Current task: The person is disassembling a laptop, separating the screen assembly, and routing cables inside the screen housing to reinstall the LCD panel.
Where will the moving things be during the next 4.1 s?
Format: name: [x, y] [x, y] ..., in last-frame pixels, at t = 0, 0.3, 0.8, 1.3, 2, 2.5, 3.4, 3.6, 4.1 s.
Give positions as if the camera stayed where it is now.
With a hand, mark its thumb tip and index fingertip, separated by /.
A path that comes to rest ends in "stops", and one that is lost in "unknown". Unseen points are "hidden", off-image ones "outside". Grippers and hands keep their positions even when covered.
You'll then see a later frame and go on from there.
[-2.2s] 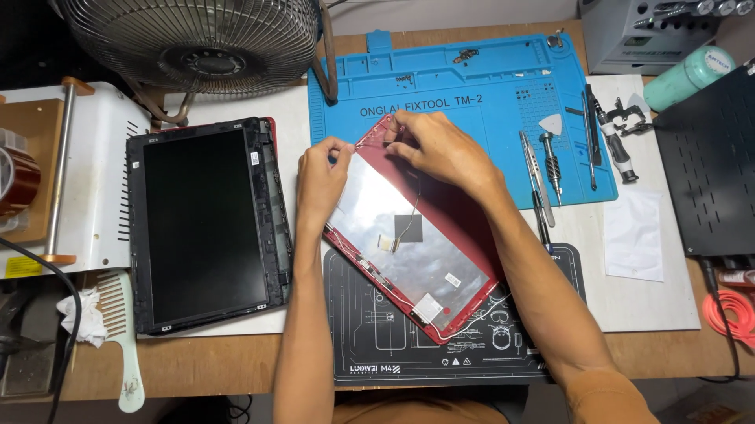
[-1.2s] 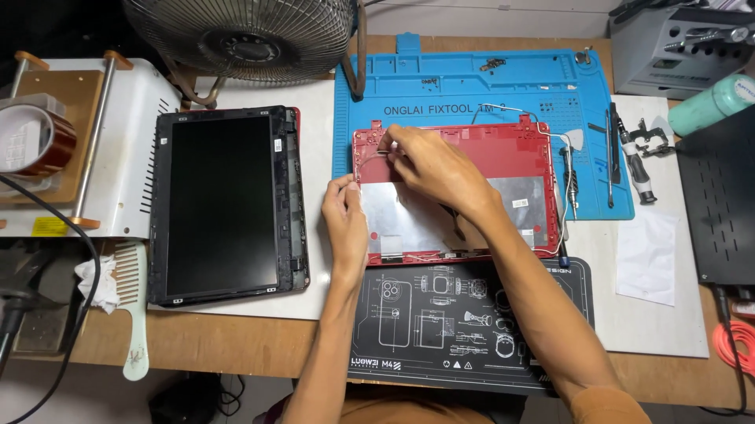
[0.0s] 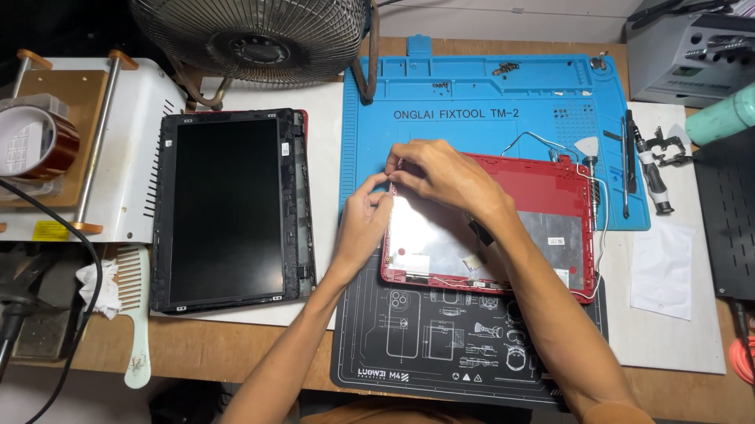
right hand: [394, 177]/[391, 172] [398, 183]/[397, 178] [395, 188]/[397, 184] stops

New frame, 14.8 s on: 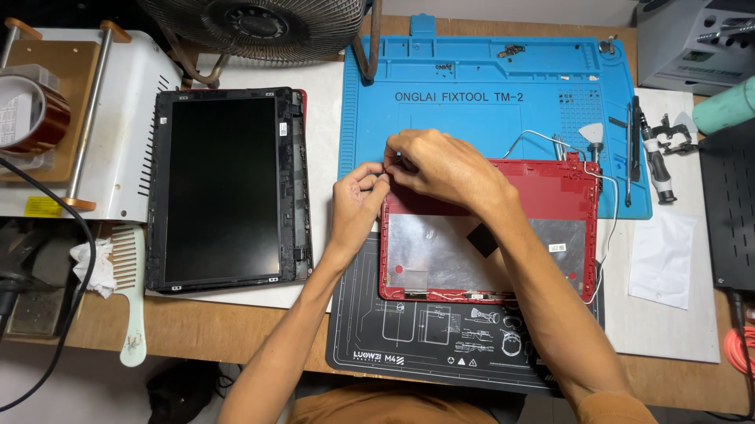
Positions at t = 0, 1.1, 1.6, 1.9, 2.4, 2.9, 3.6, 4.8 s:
red laptop screen back cover with wires: [490, 231] [490, 232] [488, 231] [489, 232] [485, 233] [484, 217] [479, 208] [479, 207]
left hand: [385, 180]/[392, 173] [384, 183]/[391, 173] [386, 180]/[394, 172] [384, 177]/[391, 176] [380, 175]/[385, 180] [374, 175]/[380, 175] [367, 173]/[371, 175] [372, 177]/[369, 173]

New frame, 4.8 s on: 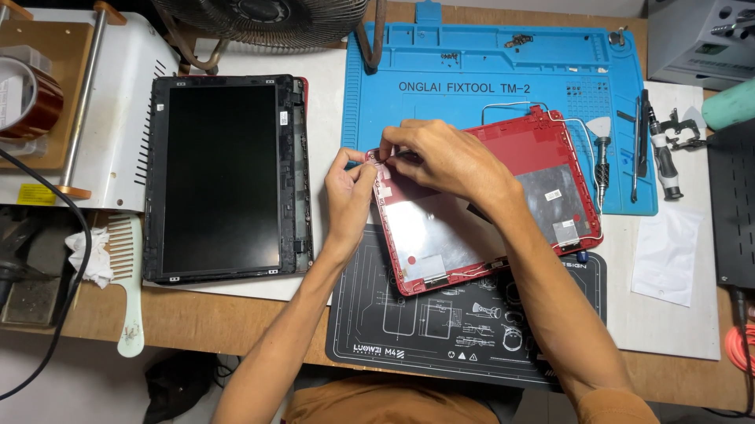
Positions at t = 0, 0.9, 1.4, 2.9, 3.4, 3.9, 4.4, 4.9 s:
left hand: [374, 169]/[372, 165] [376, 165]/[374, 164] [374, 165]/[372, 164] [385, 165]/[385, 151] [386, 166]/[387, 151] [386, 167]/[384, 156] [388, 169]/[382, 160] [387, 164]/[387, 153]
right hand: [395, 168]/[387, 158] [397, 174]/[389, 169] [397, 175]/[396, 168] [405, 164]/[406, 158] [409, 167]/[408, 160] [407, 170]/[406, 160] [406, 173]/[404, 166] [403, 158]/[402, 152]

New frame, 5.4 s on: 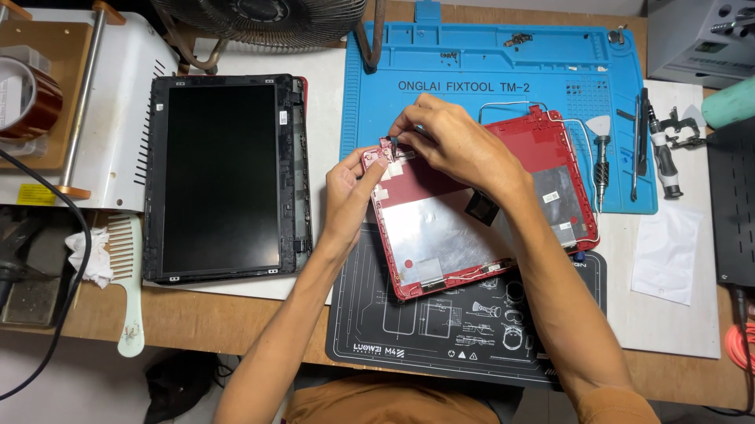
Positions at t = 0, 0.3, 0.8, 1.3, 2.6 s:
left hand: [386, 159]/[390, 147] [387, 161]/[392, 150] [387, 163]/[392, 154] [388, 163]/[393, 152] [391, 173]/[387, 173]
right hand: [403, 141]/[401, 137] [397, 142]/[399, 141] [398, 148]/[402, 145] [401, 148]/[404, 144] [395, 155]/[399, 149]

